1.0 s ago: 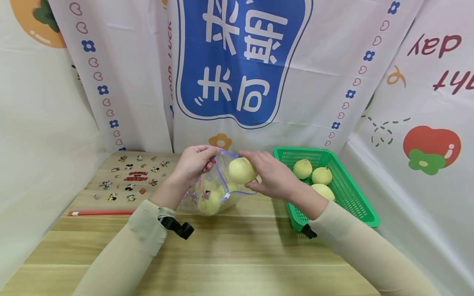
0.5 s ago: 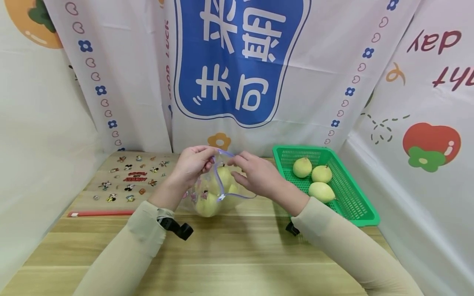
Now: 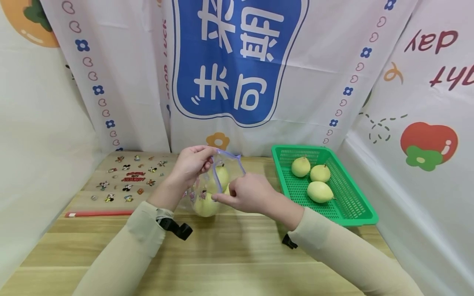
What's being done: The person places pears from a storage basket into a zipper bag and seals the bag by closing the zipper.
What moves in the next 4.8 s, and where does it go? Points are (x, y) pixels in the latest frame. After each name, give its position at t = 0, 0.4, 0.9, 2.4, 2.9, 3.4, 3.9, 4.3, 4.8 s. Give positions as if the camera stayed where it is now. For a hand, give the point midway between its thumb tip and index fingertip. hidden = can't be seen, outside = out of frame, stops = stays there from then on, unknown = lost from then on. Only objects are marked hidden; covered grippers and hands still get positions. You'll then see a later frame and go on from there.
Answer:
clear bag with purple zipper: (213, 186) (213, 186) (214, 184) (232, 182) stops
left hand: (211, 151) (210, 151) (210, 150) (202, 155) (199, 151) (188, 150) (186, 152) (183, 153) (187, 148)
right hand: (222, 200) (220, 200) (238, 181) (252, 153) (262, 158) (272, 152) (271, 155) (273, 160) (271, 160)

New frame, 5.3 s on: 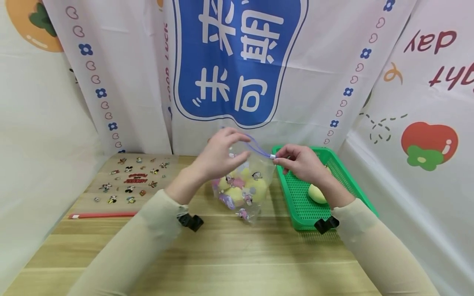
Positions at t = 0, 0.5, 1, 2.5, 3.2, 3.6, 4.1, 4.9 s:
left hand: (243, 147) (265, 159) (261, 160) (236, 157) (205, 155) (194, 152) (192, 154) (188, 146)
right hand: (268, 162) (266, 162) (263, 161) (274, 157) (282, 158) (283, 158) (279, 158) (273, 147)

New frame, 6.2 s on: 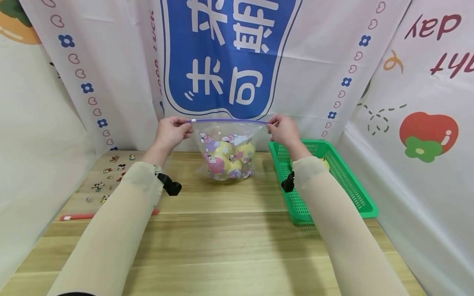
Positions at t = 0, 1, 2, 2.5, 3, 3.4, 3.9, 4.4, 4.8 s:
clear bag with red zipper: (111, 182) (111, 182) (111, 182) (126, 184) (126, 185) (138, 211) (182, 211) (215, 209) (217, 206)
left hand: (185, 124) (174, 134) (130, 211) (127, 213) (137, 211) (165, 199) (201, 175) (227, 157) (227, 155)
right hand: (262, 126) (260, 136) (257, 162) (258, 160) (258, 160) (256, 159) (244, 160) (220, 170) (225, 166)

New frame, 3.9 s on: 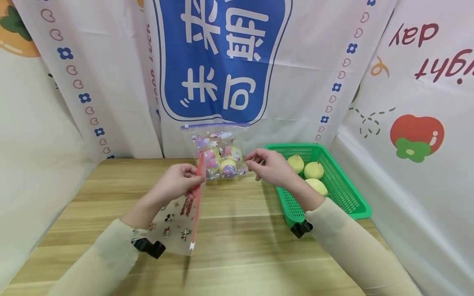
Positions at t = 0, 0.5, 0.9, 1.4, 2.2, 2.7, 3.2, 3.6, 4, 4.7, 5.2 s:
clear bag with red zipper: (176, 212) (208, 209) (211, 207) (206, 202) (210, 202) (207, 203) (200, 205) (197, 206) stops
yellow pear: (316, 187) (316, 187) (316, 187) (316, 187) (316, 187) (316, 187) (316, 187) (316, 187) (312, 190) (310, 188) (304, 177)
left hand: (197, 180) (222, 161) (222, 159) (184, 165) (202, 163) (204, 164) (202, 167) stops
right hand: (238, 164) (215, 175) (220, 170) (243, 167) (235, 170) (249, 157) (280, 153) (292, 175) (301, 186) (301, 186) (297, 174)

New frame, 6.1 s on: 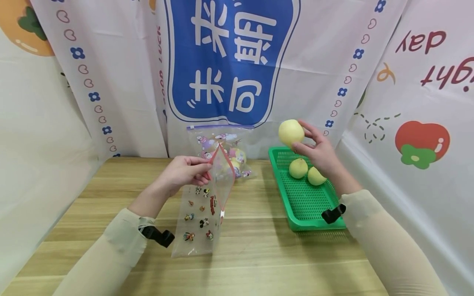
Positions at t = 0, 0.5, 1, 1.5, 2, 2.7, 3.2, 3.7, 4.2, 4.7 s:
yellow pear: (291, 133) (258, 131) (229, 146) (224, 161) (228, 181) (208, 210) (204, 212) stops
right hand: (288, 132) (257, 130) (228, 145) (220, 159) (220, 181) (213, 181) (228, 173) (262, 159) (291, 162) (304, 170)

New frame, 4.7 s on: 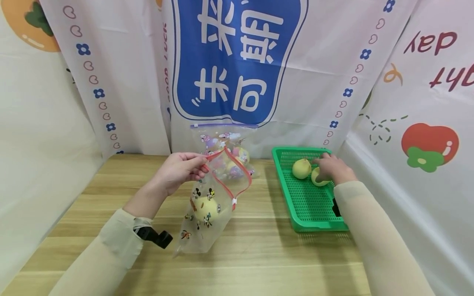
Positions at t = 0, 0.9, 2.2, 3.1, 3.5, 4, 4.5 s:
yellow pear: (320, 177) (321, 179) (315, 146) (269, 137) (244, 151) (228, 172) (228, 184)
right hand: (308, 171) (312, 179) (307, 150) (262, 145) (238, 158) (224, 178) (217, 185)

